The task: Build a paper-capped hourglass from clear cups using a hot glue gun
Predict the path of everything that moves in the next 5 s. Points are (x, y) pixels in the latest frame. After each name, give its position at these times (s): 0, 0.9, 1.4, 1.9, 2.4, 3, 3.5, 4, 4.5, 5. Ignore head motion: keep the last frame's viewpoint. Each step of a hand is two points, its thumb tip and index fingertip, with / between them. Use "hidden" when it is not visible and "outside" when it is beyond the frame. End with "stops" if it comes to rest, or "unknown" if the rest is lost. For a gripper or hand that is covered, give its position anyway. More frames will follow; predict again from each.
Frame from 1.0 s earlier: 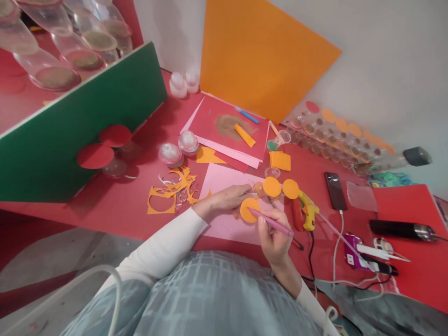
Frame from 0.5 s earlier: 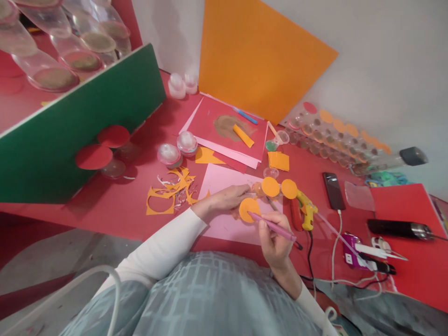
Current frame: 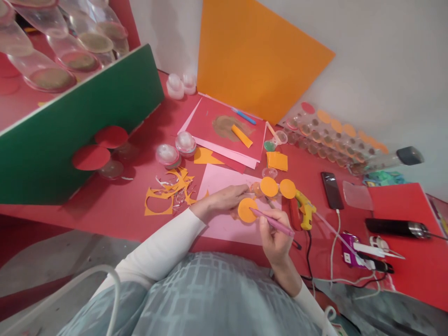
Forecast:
pink craft knife: (273, 222) (277, 222) (275, 226) (277, 228) (280, 226) (281, 224) (285, 225) (288, 220) (281, 216) (302, 232)
left hand: (256, 195)/(248, 200) (256, 196)/(249, 200) (254, 195)/(247, 200) (254, 196)/(247, 200) (254, 196)/(247, 200) (254, 196)/(247, 201) (258, 192)/(252, 198) (258, 196)/(257, 194) (260, 202)/(260, 199) (270, 218)/(274, 211)
right hand: (264, 216)/(261, 216) (268, 215)/(265, 216) (266, 221)/(263, 220) (266, 222)/(264, 221) (269, 219)/(268, 221) (269, 218)/(268, 220) (275, 219)/(276, 215) (282, 216)/(279, 211) (274, 213)/(271, 209) (296, 222)/(293, 225)

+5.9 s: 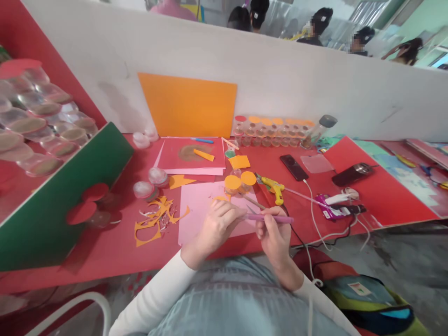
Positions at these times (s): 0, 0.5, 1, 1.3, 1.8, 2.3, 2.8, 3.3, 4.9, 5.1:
pink craft knife: (266, 218) (268, 240) (268, 245) (265, 235) (244, 215) (241, 212) stops
orange-capped hourglass: (221, 201) (221, 201) (221, 201) (221, 201) (217, 205) (214, 205) (213, 206) (213, 198) stops
left hand: (243, 216)/(245, 214) (248, 241)/(247, 238) (242, 250)/(237, 227) (212, 222)/(197, 206) (216, 212)/(208, 202) (216, 211)/(207, 201) (217, 211)/(209, 206) (211, 203)/(210, 195) (209, 201)/(213, 193) (209, 200)/(213, 192)
right hand: (265, 212)/(264, 217) (269, 234)/(264, 238) (268, 239)/(262, 239) (260, 239)/(255, 228) (243, 221)/(234, 213) (243, 224)/(236, 220) (248, 230)/(239, 226) (256, 221)/(248, 214) (250, 149)/(251, 146) unknown

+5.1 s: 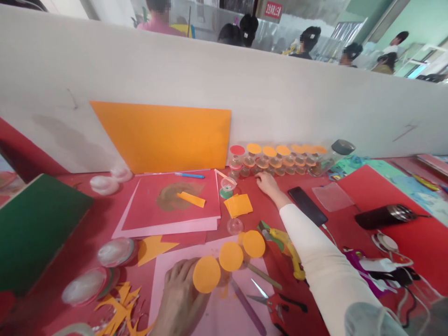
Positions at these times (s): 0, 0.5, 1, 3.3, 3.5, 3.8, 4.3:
orange-capped hourglass: (207, 275) (207, 275) (205, 276) hidden (197, 280) (212, 305) (257, 297)

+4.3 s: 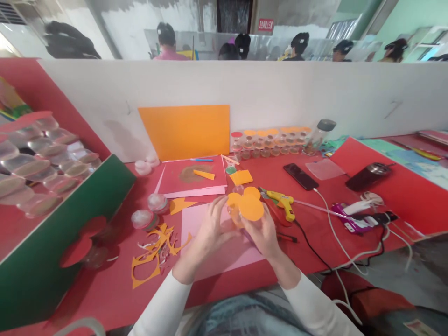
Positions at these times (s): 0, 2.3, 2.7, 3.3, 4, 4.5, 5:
orange-capped hourglass: (249, 211) (302, 153) (303, 149) stops
orange-capped hourglass: (234, 201) hidden (221, 204) (231, 204) (272, 165) (288, 150) (291, 149)
right hand: (242, 216)/(243, 205) (296, 153)/(299, 154) (306, 150)/(308, 148) (248, 211)/(248, 195) unknown

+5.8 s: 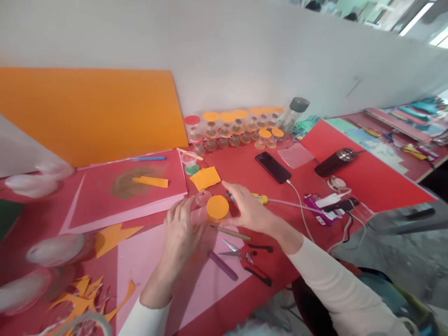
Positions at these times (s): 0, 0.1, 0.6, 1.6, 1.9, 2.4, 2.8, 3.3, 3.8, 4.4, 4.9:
orange-capped hourglass: (218, 209) (217, 209) (243, 157) (250, 142) stops
left hand: (203, 216)/(196, 198) (200, 216)/(194, 198) (193, 215)/(190, 198) (196, 216)/(201, 204) (195, 213)/(199, 204) (198, 226)/(211, 216) (209, 314)/(219, 314) outside/(216, 332) (206, 316)/(207, 313) (204, 295)/(201, 299) (216, 271)/(209, 275)
right hand: (219, 221)/(219, 183) (213, 225)/(213, 185) (236, 163)/(243, 140) (248, 155)/(248, 149) (248, 156)/(247, 150) (250, 237)/(242, 231) (252, 280)/(243, 276) (249, 296)/(236, 294) (241, 296)/(228, 294) stops

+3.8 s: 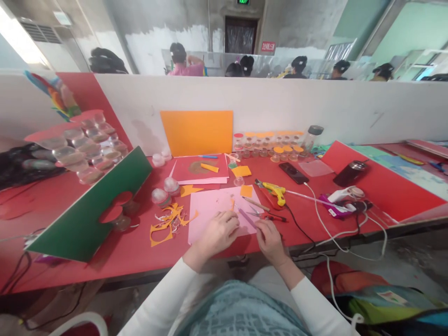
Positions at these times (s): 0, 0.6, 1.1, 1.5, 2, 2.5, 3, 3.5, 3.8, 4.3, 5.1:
clear plastic cup: (159, 196) (159, 196) (159, 196) (159, 196) (159, 196) (163, 194) (167, 193) (170, 191) (169, 191) (171, 188) (171, 185)
left hand: (237, 226)/(237, 228) (237, 219)/(235, 222) (244, 213)/(240, 215) (237, 202)/(236, 208) (194, 185)/(195, 184) (170, 186)/(168, 184) (172, 185)/(168, 182) (176, 187)/(172, 182) (176, 187)/(170, 185) (176, 184)/(170, 183) (175, 183)/(168, 181)
right hand: (259, 228)/(251, 225) (257, 229)/(249, 226) (258, 228)/(249, 224) (258, 226)/(250, 224) (255, 225)/(249, 225) (248, 221)/(241, 221) (247, 215)/(239, 215) (252, 188)/(248, 189) (251, 192)/(247, 194) (251, 194)/(248, 197) (249, 199)/(248, 203)

